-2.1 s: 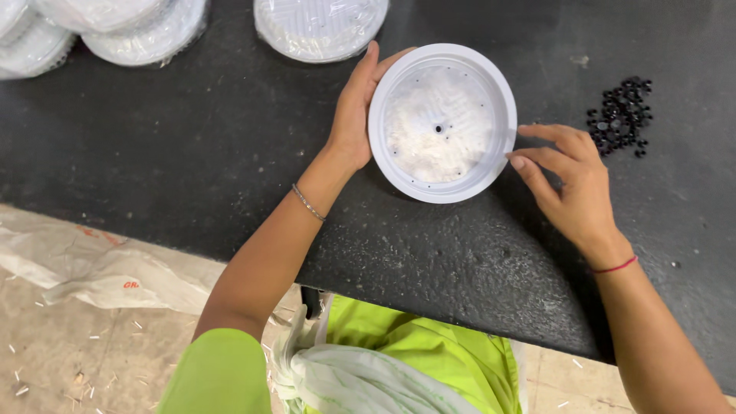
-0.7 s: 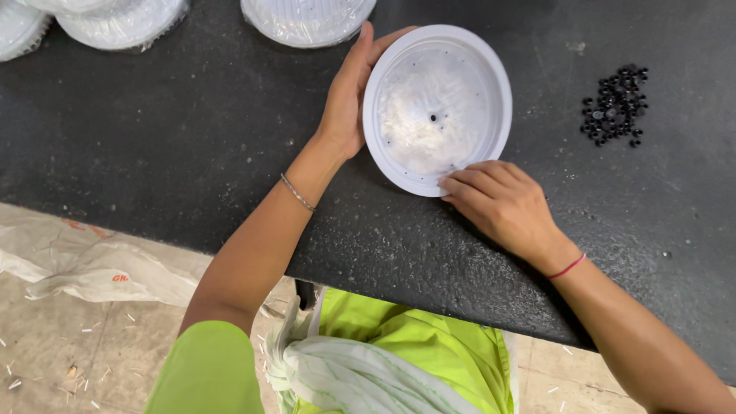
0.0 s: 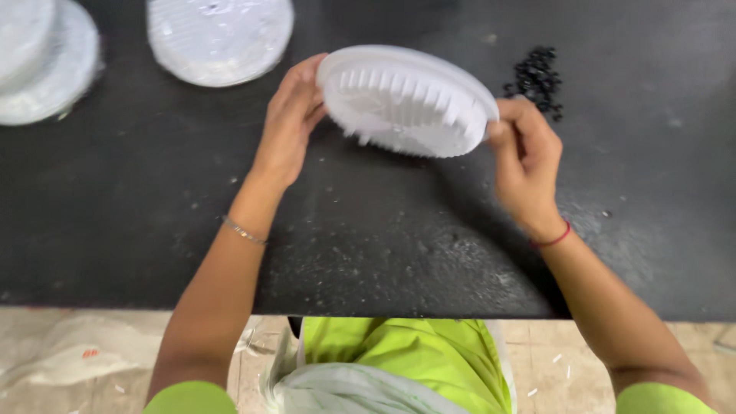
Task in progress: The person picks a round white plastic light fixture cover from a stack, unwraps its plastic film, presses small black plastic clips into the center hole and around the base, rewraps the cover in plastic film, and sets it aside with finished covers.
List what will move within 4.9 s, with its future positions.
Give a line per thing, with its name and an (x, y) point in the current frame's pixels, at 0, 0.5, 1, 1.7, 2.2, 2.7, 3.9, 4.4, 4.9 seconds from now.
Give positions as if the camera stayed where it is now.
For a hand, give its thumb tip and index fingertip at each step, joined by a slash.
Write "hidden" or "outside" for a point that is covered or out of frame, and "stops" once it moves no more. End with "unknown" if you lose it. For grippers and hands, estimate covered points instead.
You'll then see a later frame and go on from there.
round white plastic cover: (408, 101) (388, 152) (384, 153) (393, 149) (416, 164) stops
small black plastic clip: hidden hidden hidden (505, 81) (419, 143) (417, 159) (411, 162) hidden hidden
left hand: (304, 76)/(328, 63) (332, 102)/(343, 108) (335, 110)/(341, 108) (344, 104)/(347, 104) (374, 118)/(371, 118) stops
right hand: (492, 120)/(484, 121) (467, 118)/(453, 116) (578, 73)/(576, 57) (506, 89)/(508, 82) (431, 144)/(424, 137) (431, 160)/(426, 152) (431, 171)/(417, 163) (432, 178)/(420, 165) (428, 183)/(422, 166)

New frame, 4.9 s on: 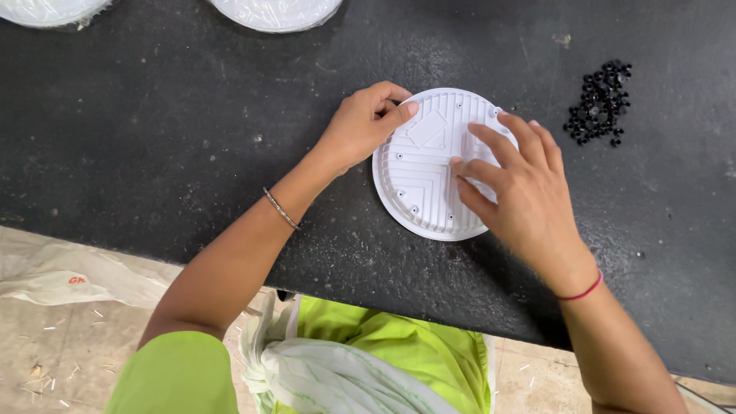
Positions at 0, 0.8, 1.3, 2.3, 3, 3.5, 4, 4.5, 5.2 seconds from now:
round white plastic cover: (446, 163) (446, 165) (446, 167) (434, 130) outside outside (638, 9) stops
round white plastic cover: (276, 10) (276, 10) (276, 10) (276, 10) (276, 10) (276, 10) outside outside outside
clear plastic film bag: (276, 12) (276, 12) (276, 12) (276, 12) (276, 12) (276, 12) outside outside outside
small black plastic clip: hidden hidden hidden (434, 133) (549, 47) outside stops
left hand: (414, 109)/(410, 105) (414, 112)/(411, 110) (418, 115)/(413, 109) (399, 79)/(403, 52) (360, 43)/(359, 36) (335, 21)/(336, 13) outside (258, 1)/outside outside
right hand: (462, 189)/(460, 170) (460, 194)/(457, 167) (452, 199)/(456, 167) (505, 156)/(487, 136) outside (625, 26)/(618, 14) (502, 114)/(498, 101) (471, 159)/(464, 147) (457, 168)/(448, 154)

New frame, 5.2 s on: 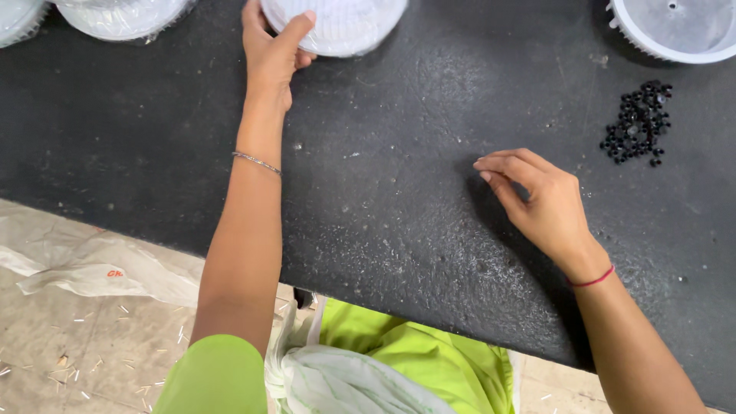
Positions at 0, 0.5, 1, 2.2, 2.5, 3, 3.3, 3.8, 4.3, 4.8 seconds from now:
round white plastic cover: (333, 14) (421, 69) (451, 108) (503, 96) (474, 110) (557, 131) (564, 139) (558, 148) (561, 143) (560, 136)
clear plastic film bag: (333, 16) (424, 68) (457, 111) (506, 97) (478, 111) (560, 132) (567, 140) (561, 149) (566, 142) (565, 135)
left hand: (308, 16)/outside (368, 80)/(355, 30) (373, 67)/(370, 57) (467, 161)/(470, 40) (463, 154)/(467, 42) (559, 146)/(580, 40) (626, 103)/(624, 61) (621, 63)/(607, 56) (612, 41)/(604, 45) (621, 48)/(609, 51)
right hand: (490, 178)/(482, 164) (504, 154)/(526, 115) (534, 153)/(551, 125) (518, 152)/(543, 93) (513, 160)/(505, 107) (624, 145)/(641, 64) (645, 131)/(637, 74) (658, 120)/(650, 85) (627, 142)/(656, 94) (636, 121)/(653, 85)

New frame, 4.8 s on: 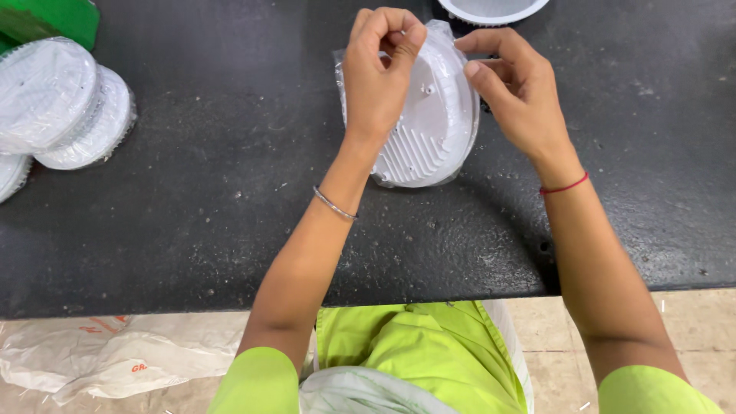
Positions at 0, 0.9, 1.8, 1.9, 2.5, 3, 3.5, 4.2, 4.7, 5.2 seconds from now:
round white plastic cover: (414, 106) (419, 113) (380, 108) (365, 111) (338, 129) (359, 122) (366, 118) (345, 100) (356, 105) (363, 105)
clear plastic film bag: (414, 103) (421, 109) (384, 102) (367, 108) (346, 121) (371, 117) (391, 108) (372, 95) (373, 105) (395, 111)
left hand: (422, 29)/(415, 34) (467, 118)/(456, 75) (390, 62)/(380, 69) (373, 63)/(362, 72) (352, 83)/(355, 88) (416, 138)/(403, 133) (406, 134)/(392, 135) (374, 118)/(360, 118) (371, 116)/(361, 120) (341, 100)/(337, 98)
right hand: (467, 73)/(464, 44) (482, 59)/(483, 65) (420, 113)/(444, 64) (409, 123)/(429, 73) (412, 114)/(414, 111) (442, 109)/(421, 97) (467, 83)/(473, 76) (431, 122)/(429, 117) (451, 170)/(441, 168) (455, 149)/(428, 149)

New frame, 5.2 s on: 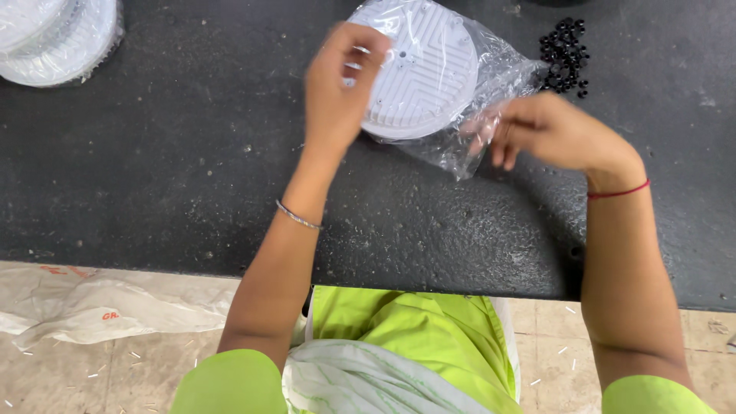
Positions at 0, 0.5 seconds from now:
round white plastic cover: (408, 68) (419, 79)
left hand: (384, 58)/(379, 55) (336, 50)/(337, 77)
right hand: (499, 135)/(468, 130) (499, 83)/(489, 74)

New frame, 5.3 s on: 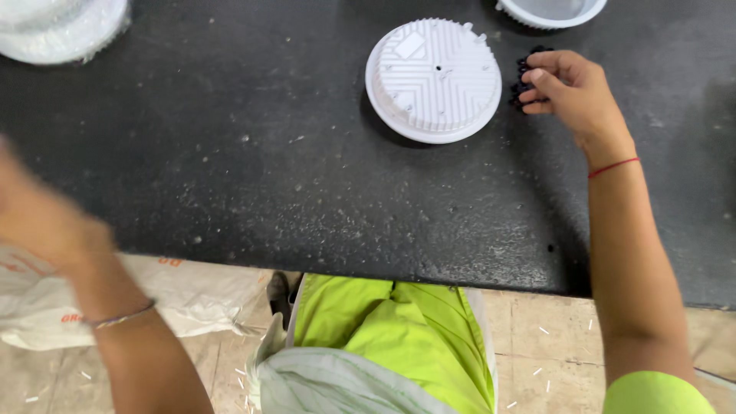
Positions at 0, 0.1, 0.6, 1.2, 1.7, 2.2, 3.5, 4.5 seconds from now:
round white plastic cover: (434, 79) (434, 79) (432, 81) (417, 112) stops
small black plastic clip: hidden hidden hidden hidden hidden (550, 105) (502, 91) (421, 98)
right hand: (538, 73)/(530, 62) (554, 64)/(546, 54) (497, 106)/(489, 94) (550, 73)/(544, 62) (575, 90)/(578, 80) (556, 112)/(563, 104) (510, 100)/(508, 82) (429, 107)/(419, 91)

